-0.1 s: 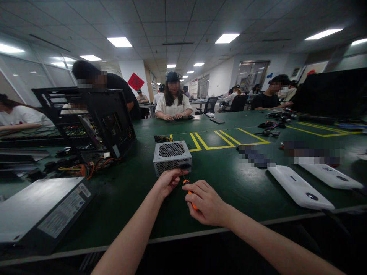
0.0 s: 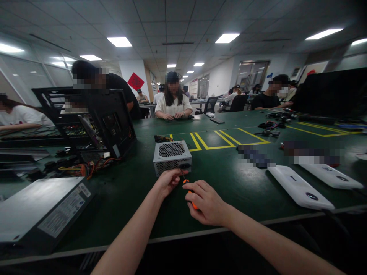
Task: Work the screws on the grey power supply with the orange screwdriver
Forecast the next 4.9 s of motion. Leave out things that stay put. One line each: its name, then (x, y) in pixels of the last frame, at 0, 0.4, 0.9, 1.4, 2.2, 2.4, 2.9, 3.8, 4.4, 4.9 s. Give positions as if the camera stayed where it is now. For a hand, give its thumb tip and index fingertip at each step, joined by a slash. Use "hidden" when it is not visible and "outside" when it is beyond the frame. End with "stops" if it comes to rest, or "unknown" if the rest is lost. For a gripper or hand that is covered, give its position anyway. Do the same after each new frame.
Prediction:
right hand: (190, 205)/(186, 201) (188, 206)/(186, 198) (187, 210)/(185, 199) (185, 215)/(186, 199) (187, 209)/(183, 194) (185, 216)/(181, 201) (187, 215)/(183, 197) (193, 199)/(189, 191) (189, 199)/(189, 197) (188, 202)/(187, 199)

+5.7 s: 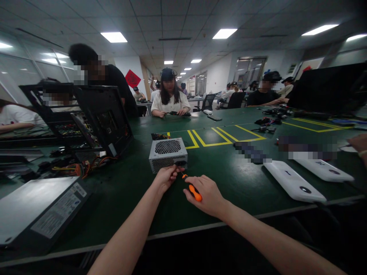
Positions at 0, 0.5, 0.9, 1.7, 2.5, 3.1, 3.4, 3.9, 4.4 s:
orange and black screwdriver: (190, 186) (187, 188) stops
right hand: (185, 191)/(185, 184) (186, 195)/(182, 186) (186, 196)/(182, 193) (182, 210)/(180, 193) (184, 209)/(179, 194) (184, 210)/(179, 195) (181, 212)/(180, 196) (182, 208)/(177, 197) (182, 208)/(180, 194)

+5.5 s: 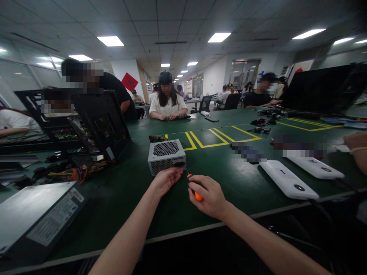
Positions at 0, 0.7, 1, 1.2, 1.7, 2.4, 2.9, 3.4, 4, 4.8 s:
right hand: (192, 191)/(188, 187) (192, 191)/(187, 187) (192, 191)/(187, 187) (192, 191)/(187, 187) (193, 188)/(187, 183) (192, 212)/(193, 191) (194, 204)/(192, 190) stops

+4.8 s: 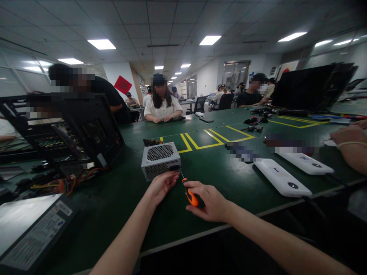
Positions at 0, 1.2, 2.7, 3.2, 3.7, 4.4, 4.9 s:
orange and black screwdriver: (189, 190) (197, 187) (218, 205) (217, 205) (215, 204) stops
grey power supply with honeycomb fan grille: (161, 159) (170, 159) (175, 165) stops
left hand: (174, 175)/(176, 171) (158, 166)/(157, 162) (186, 180)/(190, 176) (186, 180)/(189, 176) (188, 179)/(190, 177) (186, 179)/(188, 176) (186, 180)/(187, 177)
right hand: (190, 209)/(188, 192) (200, 201)/(193, 192) (222, 214)/(218, 204) (219, 210)/(216, 202) (217, 207)/(210, 205) (220, 211)/(217, 201) (220, 213)/(215, 202)

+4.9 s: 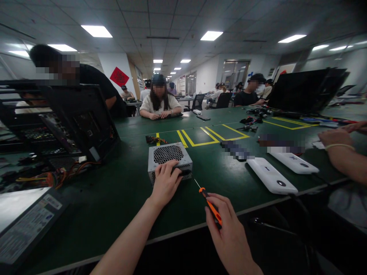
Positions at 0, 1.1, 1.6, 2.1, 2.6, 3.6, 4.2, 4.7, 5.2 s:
orange and black screwdriver: (207, 199) (207, 199) (205, 200) (205, 200) (205, 201) (201, 200) (203, 190) (205, 184) (208, 188)
grey power supply with honeycomb fan grille: (170, 161) (168, 161) (168, 161) (168, 162) (168, 161) (167, 161) (167, 157) (173, 154) (174, 155)
left hand: (180, 176)/(181, 173) (179, 175)/(179, 174) (179, 176)/(180, 174) (178, 176)/(179, 174) (178, 176)/(179, 173) (177, 175)/(178, 172) (178, 171)/(179, 169) (183, 167)/(184, 165) (184, 169)/(185, 164)
right hand: (211, 209)/(207, 198) (209, 207)/(207, 198) (207, 209)/(205, 199) (207, 209)/(204, 199) (206, 208)/(205, 200) (201, 203)/(202, 200) (203, 193)/(203, 190) (207, 189)/(204, 182) (209, 190)/(209, 184)

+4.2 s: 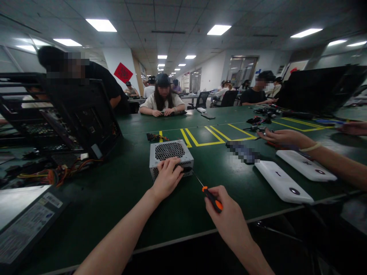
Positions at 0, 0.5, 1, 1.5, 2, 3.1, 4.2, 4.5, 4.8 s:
orange and black screwdriver: (209, 195) (211, 189) (214, 193) (214, 192) (215, 190) (208, 192) (206, 191) stops
left hand: (181, 173)/(182, 171) (188, 169)/(188, 166) (188, 171)/(189, 166) (188, 170)/(189, 167) (188, 170)/(188, 167) (181, 171)/(182, 168) stops
right hand: (208, 198)/(208, 195) (213, 194)/(210, 186) (215, 196)/(215, 189) (211, 193)/(215, 188) (216, 190)/(217, 189) (207, 192)/(206, 188) (208, 195)/(203, 187) (204, 194)/(205, 187) (206, 190)/(203, 188)

